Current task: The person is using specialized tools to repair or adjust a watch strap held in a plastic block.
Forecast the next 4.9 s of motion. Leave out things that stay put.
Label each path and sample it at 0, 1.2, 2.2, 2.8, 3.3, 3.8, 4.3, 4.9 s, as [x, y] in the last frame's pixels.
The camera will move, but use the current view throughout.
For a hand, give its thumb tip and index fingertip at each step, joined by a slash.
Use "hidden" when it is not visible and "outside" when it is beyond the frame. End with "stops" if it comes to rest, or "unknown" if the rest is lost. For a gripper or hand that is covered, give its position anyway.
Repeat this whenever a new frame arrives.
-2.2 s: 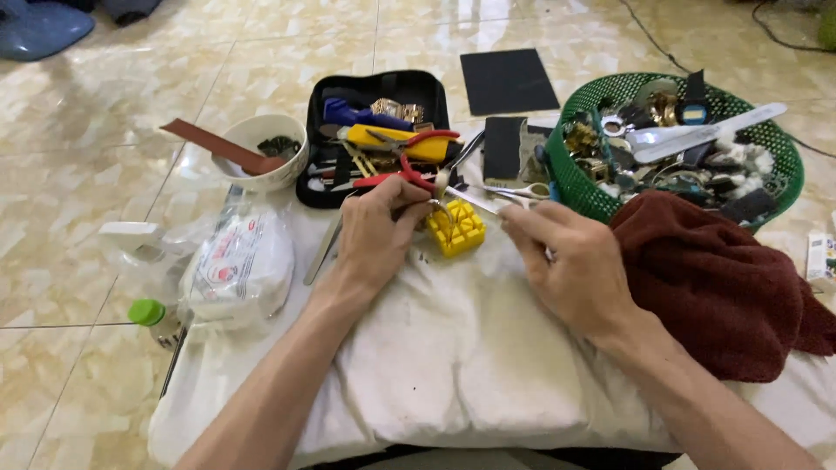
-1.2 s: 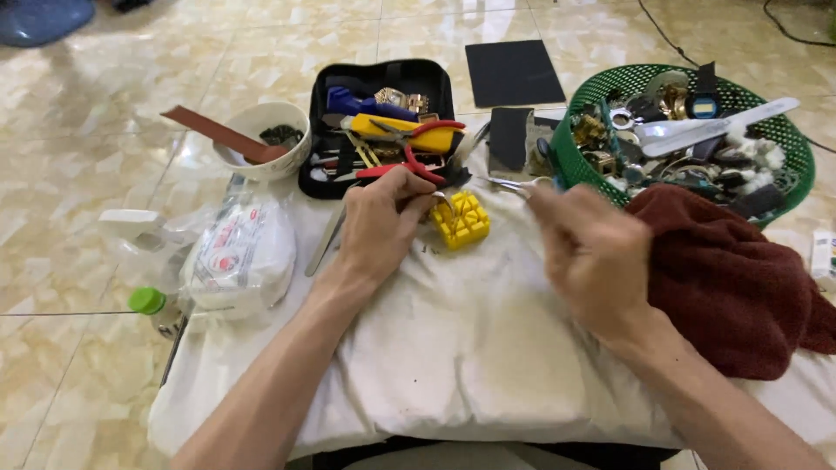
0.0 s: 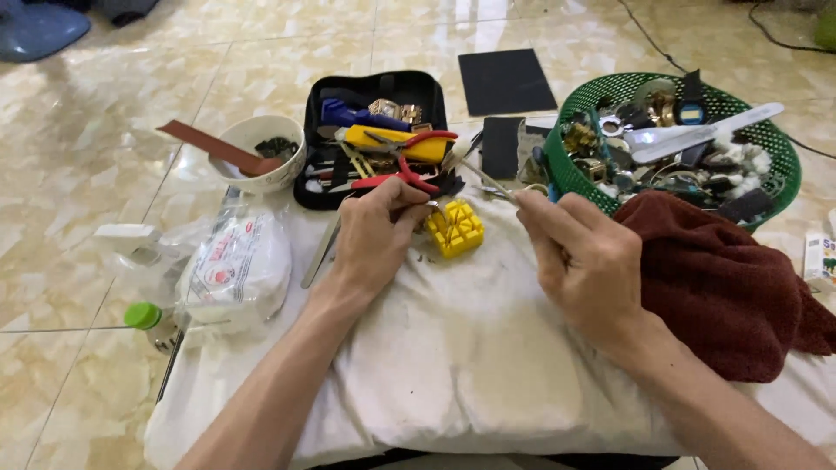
small metal hammer: [502, 191] [486, 216] [500, 193] [501, 195] [490, 217] [503, 195] [491, 212] [492, 211]
right hand: [524, 207]/[510, 197] [506, 230]/[495, 226] [527, 216]/[510, 201] [521, 212]/[504, 206] [507, 227]/[491, 222] [523, 214]/[510, 205] [507, 229]/[500, 222] [509, 226]/[507, 219]

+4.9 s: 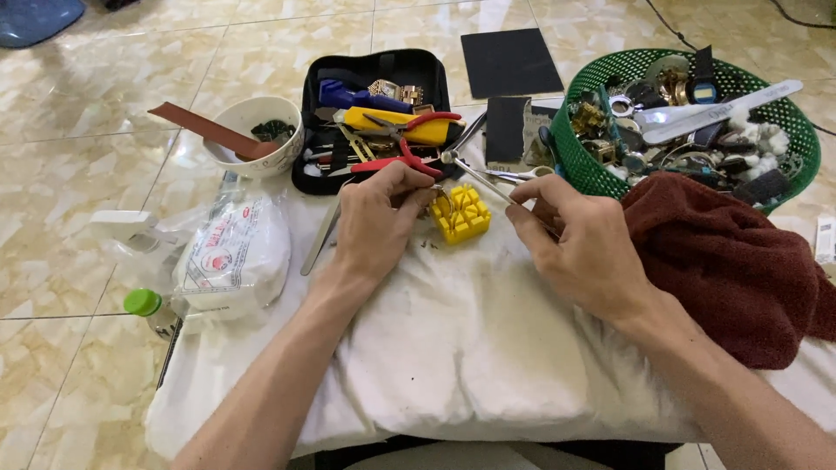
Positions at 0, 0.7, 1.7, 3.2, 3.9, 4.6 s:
right hand: [514, 208]/[512, 200] [520, 203]/[508, 199] [505, 220]/[497, 211] [511, 223]/[500, 214] [514, 218]/[504, 208] [528, 202]/[518, 203]

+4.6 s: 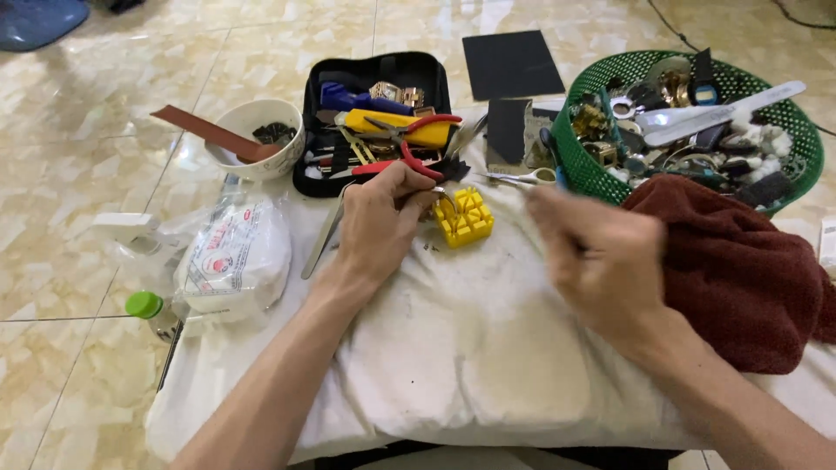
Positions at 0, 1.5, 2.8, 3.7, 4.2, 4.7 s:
small metal hammer: [513, 191] [513, 181] [496, 210] [505, 200] [510, 190] [495, 210]
right hand: [532, 205]/[521, 205] [534, 203]/[525, 191] [512, 231]/[504, 220] [522, 219]/[503, 214] [531, 210]/[514, 196] [514, 238]/[502, 219]

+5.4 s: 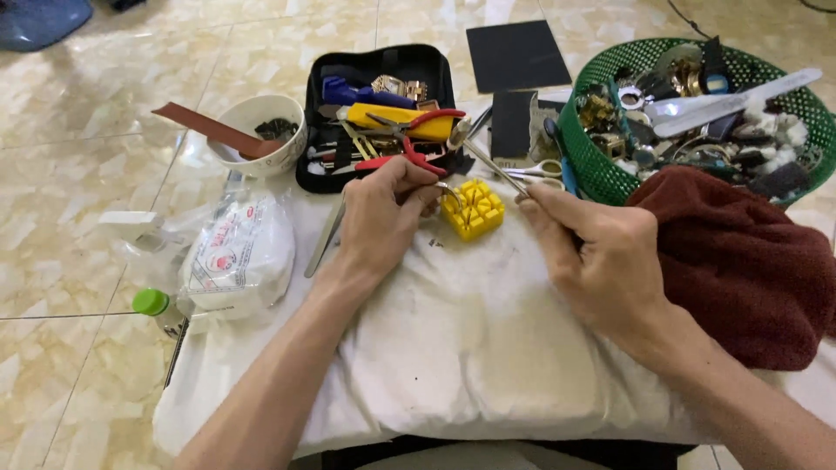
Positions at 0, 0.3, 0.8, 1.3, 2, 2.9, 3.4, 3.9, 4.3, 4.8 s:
small metal hammer: [509, 181] [494, 211] [502, 173] [466, 153] [465, 159] [465, 152] [462, 154] [464, 154] [468, 161] [470, 165]
left hand: [433, 193]/[433, 182] [433, 191]/[434, 183] [432, 184]/[437, 171] [433, 171]/[437, 162] [437, 178]/[439, 164] [438, 174]/[445, 163] [439, 175]/[450, 169] [442, 175]/[452, 168] [445, 182]/[450, 174] [436, 185]/[443, 183]
right hand: [529, 208]/[530, 179] [519, 238]/[502, 226] [513, 189]/[493, 152] [471, 188]/[456, 165] [465, 183]/[455, 171] [470, 173]/[457, 172] [470, 177]/[457, 181] [471, 178]/[458, 177] [475, 183]/[460, 177] [473, 185]/[458, 177]

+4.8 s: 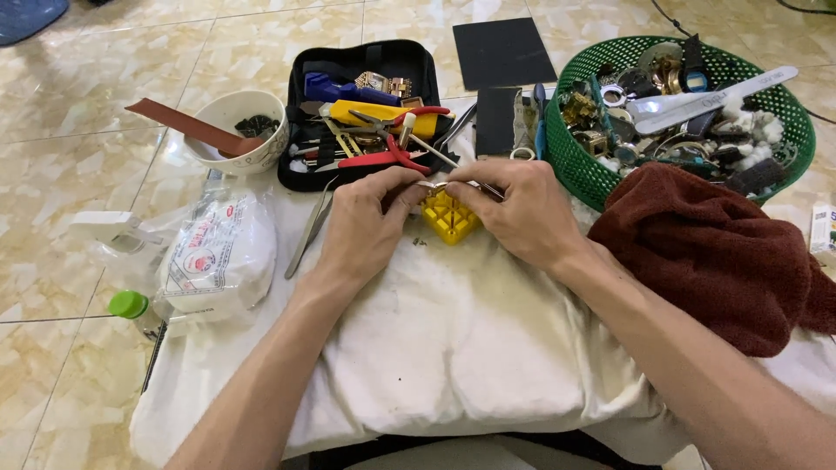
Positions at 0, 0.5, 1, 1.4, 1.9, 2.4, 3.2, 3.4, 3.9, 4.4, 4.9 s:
small metal hammer: [455, 166] [478, 157] [494, 196] [497, 188] [495, 195] [508, 186] [512, 174] [498, 199] [503, 199] [514, 188] [490, 208]
right hand: [458, 186]/[443, 178] [485, 170]/[477, 144] [514, 213]/[503, 201] [521, 199]/[511, 192] [514, 208]/[505, 209] [524, 204]/[511, 202] [538, 189]/[523, 194] [519, 205]/[507, 210] [518, 212]/[510, 210] [532, 207]/[519, 209] [510, 220]/[504, 217]

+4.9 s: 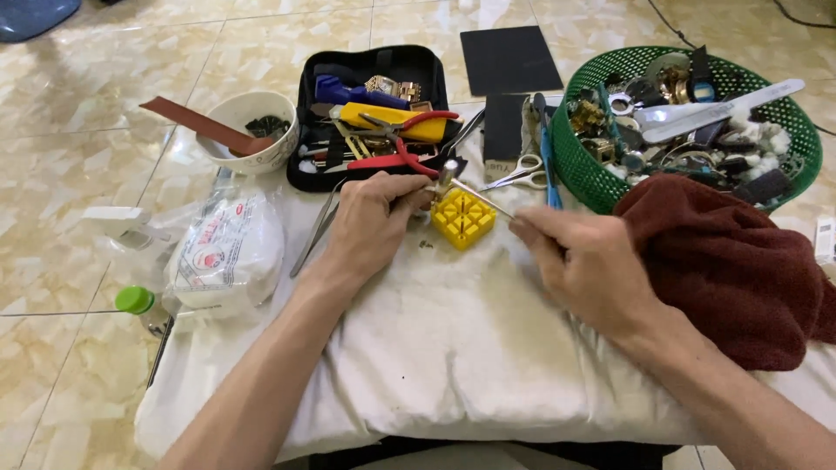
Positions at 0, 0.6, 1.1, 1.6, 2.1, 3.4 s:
small metal hammer: [498, 209] [502, 207] [515, 177] [498, 201] [490, 192] [513, 191]
yellow plastic strap holder block: [464, 218] [464, 218] [464, 218] [464, 218] [453, 205] [454, 204]
right hand: [517, 221]/[512, 218] [517, 232]/[508, 225] [537, 192]/[527, 198] [517, 219]/[517, 227] [456, 227]/[482, 206] [534, 208]/[518, 195]

